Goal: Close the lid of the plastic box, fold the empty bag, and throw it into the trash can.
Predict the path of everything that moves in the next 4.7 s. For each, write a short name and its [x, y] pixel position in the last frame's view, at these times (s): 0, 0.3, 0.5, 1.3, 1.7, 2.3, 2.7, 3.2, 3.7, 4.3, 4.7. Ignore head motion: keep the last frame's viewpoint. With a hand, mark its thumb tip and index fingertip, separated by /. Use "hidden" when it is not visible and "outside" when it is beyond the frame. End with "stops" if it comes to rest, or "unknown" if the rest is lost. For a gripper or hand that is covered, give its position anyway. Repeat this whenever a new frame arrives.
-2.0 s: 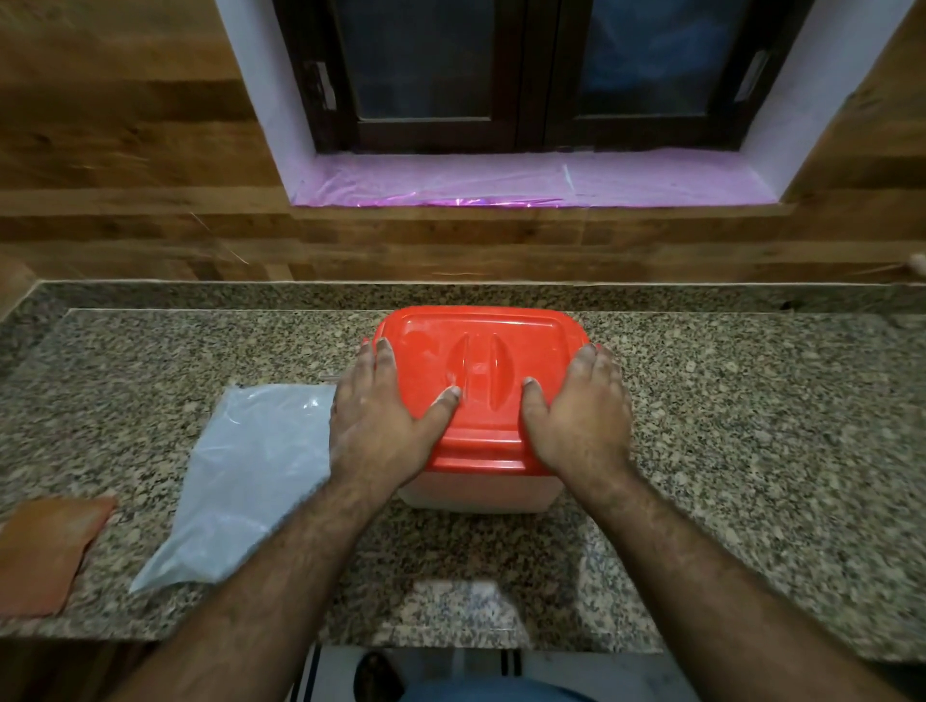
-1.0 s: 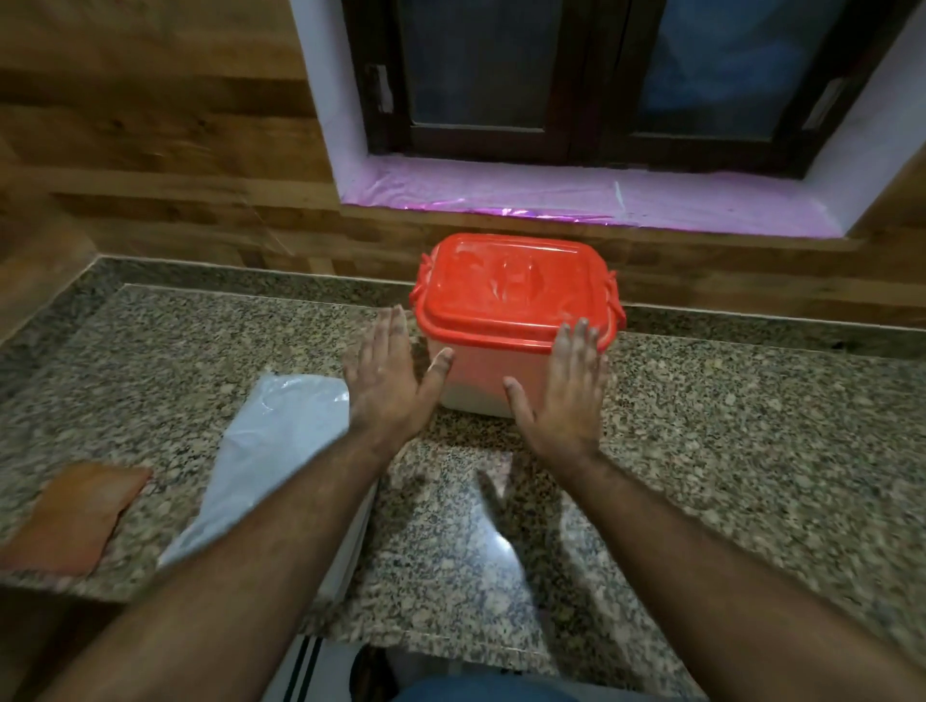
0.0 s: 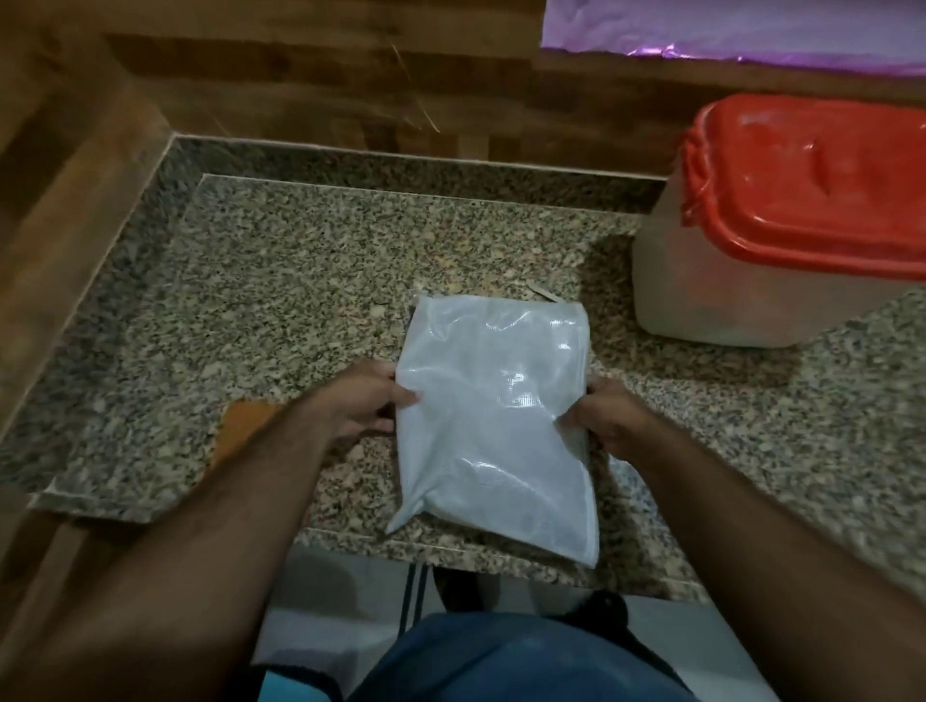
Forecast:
white plastic bag: [495, 420] [497, 408] [505, 405] [495, 455] [499, 447] [517, 409] [516, 375] [513, 376] [381, 516] outside outside
left hand: [418, 403]/[425, 383] [416, 403]/[421, 365] [409, 392]/[419, 381] [401, 392]/[418, 395] [414, 350]/[416, 345] [490, 412]/[488, 394] [469, 412]/[485, 397] [453, 418]/[474, 419] [362, 594]/[340, 548] outside outside
right hand: [560, 429]/[552, 400] [568, 423]/[554, 397] [570, 409]/[566, 391] [470, 441]/[469, 394] [501, 420]/[498, 408] [540, 385]/[523, 369] [552, 406]/[537, 389] [553, 407]/[542, 368] [433, 526]/[400, 492] outside outside

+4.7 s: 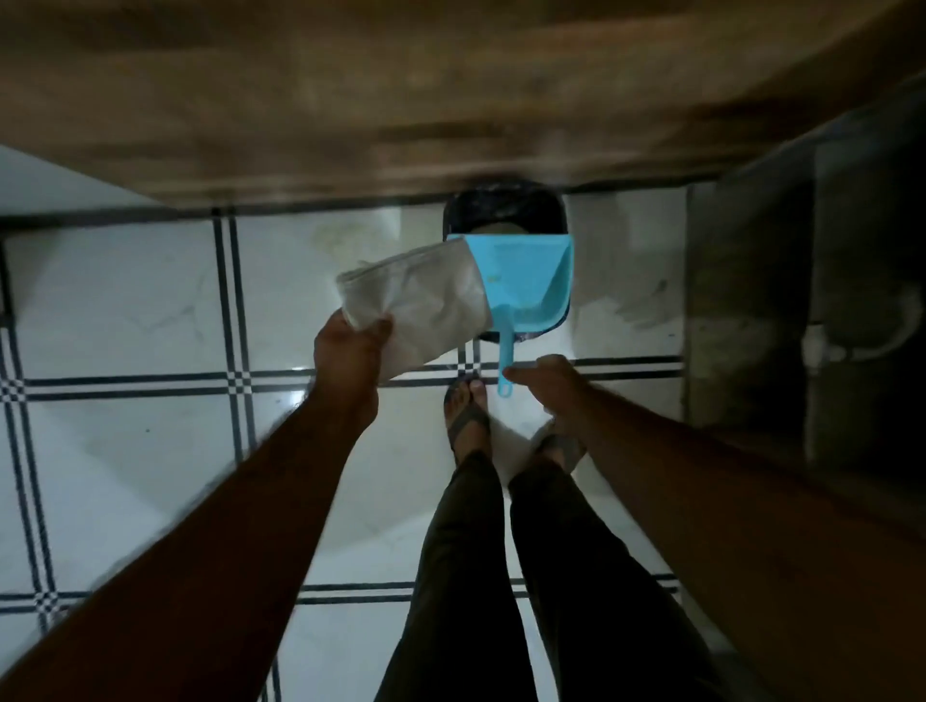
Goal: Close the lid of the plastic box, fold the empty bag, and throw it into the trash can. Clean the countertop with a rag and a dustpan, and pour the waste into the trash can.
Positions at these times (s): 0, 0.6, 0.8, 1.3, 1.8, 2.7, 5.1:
white plastic bag: [417, 304] [435, 297] [472, 258] [506, 276] [506, 276] [506, 276] hidden
blue dustpan: [518, 284] [569, 271] [652, 280] [647, 281] outside outside outside
left hand: [393, 320]/[382, 305] [421, 324]/[412, 308] [461, 274]/[451, 266] [487, 298]/[496, 291] [865, 164]/[895, 142] outside outside
right hand: [499, 372]/[517, 380] [558, 331]/[558, 347] [623, 336]/[621, 347] [631, 341]/[632, 359] outside outside outside

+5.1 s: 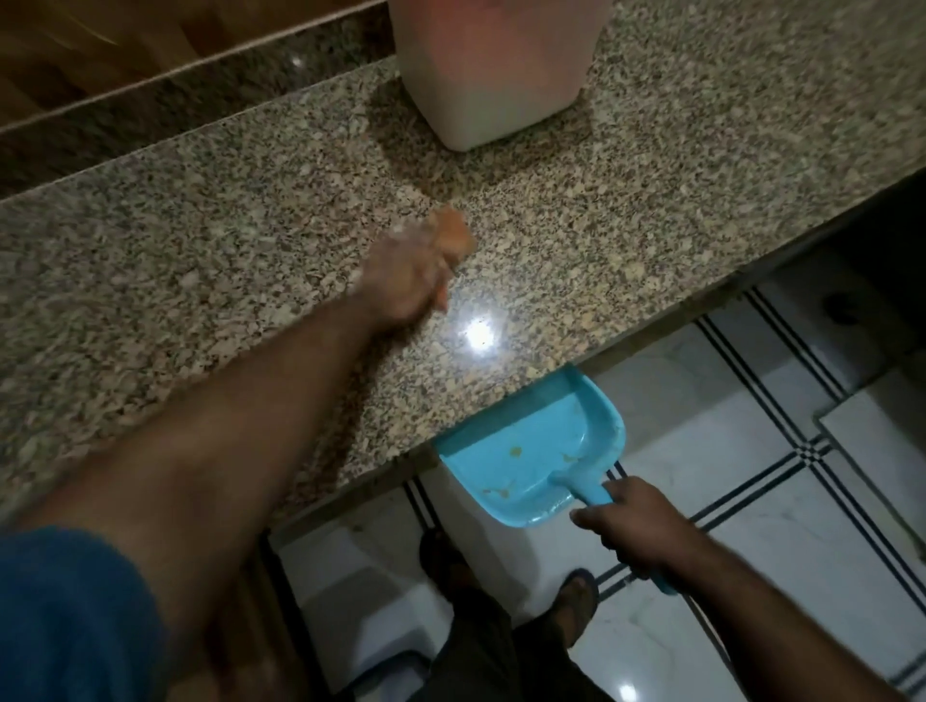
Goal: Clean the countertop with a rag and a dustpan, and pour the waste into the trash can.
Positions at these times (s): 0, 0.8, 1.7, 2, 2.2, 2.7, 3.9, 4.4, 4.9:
orange rag: [447, 246] [503, 341] [575, 312] [656, 226] [741, 233] [833, 213] [687, 211] [688, 367] outside
blue dustpan: [532, 449] [579, 429] [683, 387] [733, 355] [745, 344] [753, 325] [729, 355] [678, 416] [459, 688]
left hand: [460, 255]/[475, 220] [509, 349]/[510, 349] [579, 344]/[567, 322] [656, 251]/[638, 253] [719, 249]/[726, 249] [821, 238]/[802, 247] [689, 237]/[693, 240] [677, 406]/[686, 364] outside
right hand: [579, 519]/[592, 523] [638, 496]/[641, 496] [747, 456]/[742, 456] [797, 422]/[788, 421] [814, 404]/[814, 408] [828, 371]/[829, 372] [825, 387]/[815, 385] [776, 445]/[768, 441] outside/[551, 686]

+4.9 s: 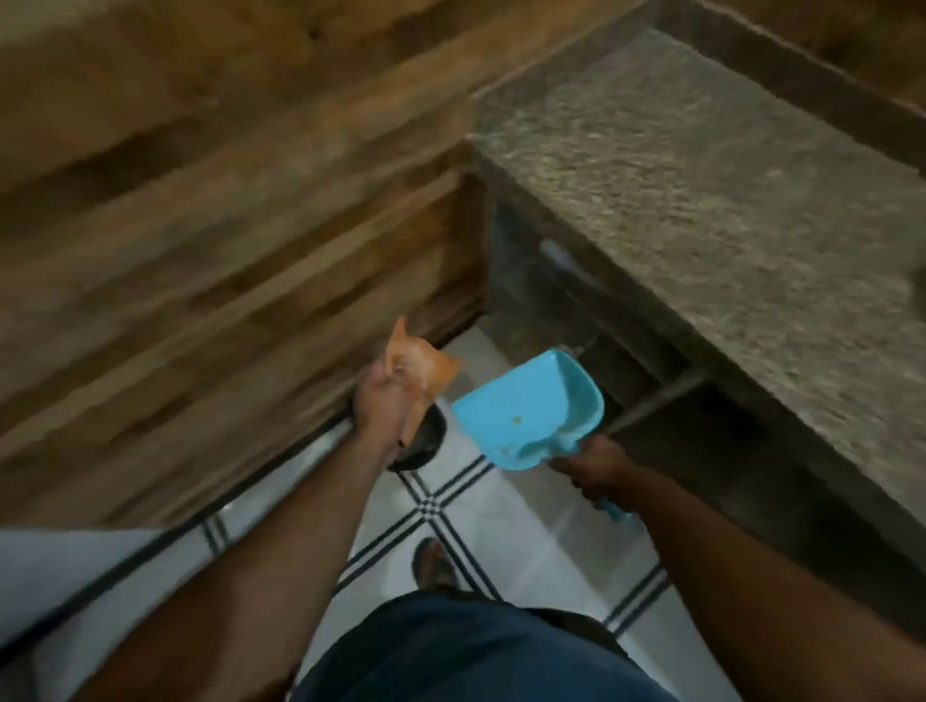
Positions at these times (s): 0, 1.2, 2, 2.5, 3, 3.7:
orange rag: [418, 373] [320, 475] [347, 477] [353, 470] [390, 364] [637, 213]
blue dustpan: [530, 411] [398, 422] [404, 435] stops
left hand: [423, 378]/[419, 361] [306, 477]/[315, 470] [331, 475]/[338, 471] [344, 471]/[352, 464] [376, 325]/[396, 346] [594, 199]/[586, 189]
right hand: [552, 464]/[563, 467] [410, 437]/[411, 438] [422, 473]/[424, 467] [420, 476]/[442, 460] [404, 354]/[403, 356] [663, 222]/[672, 214]

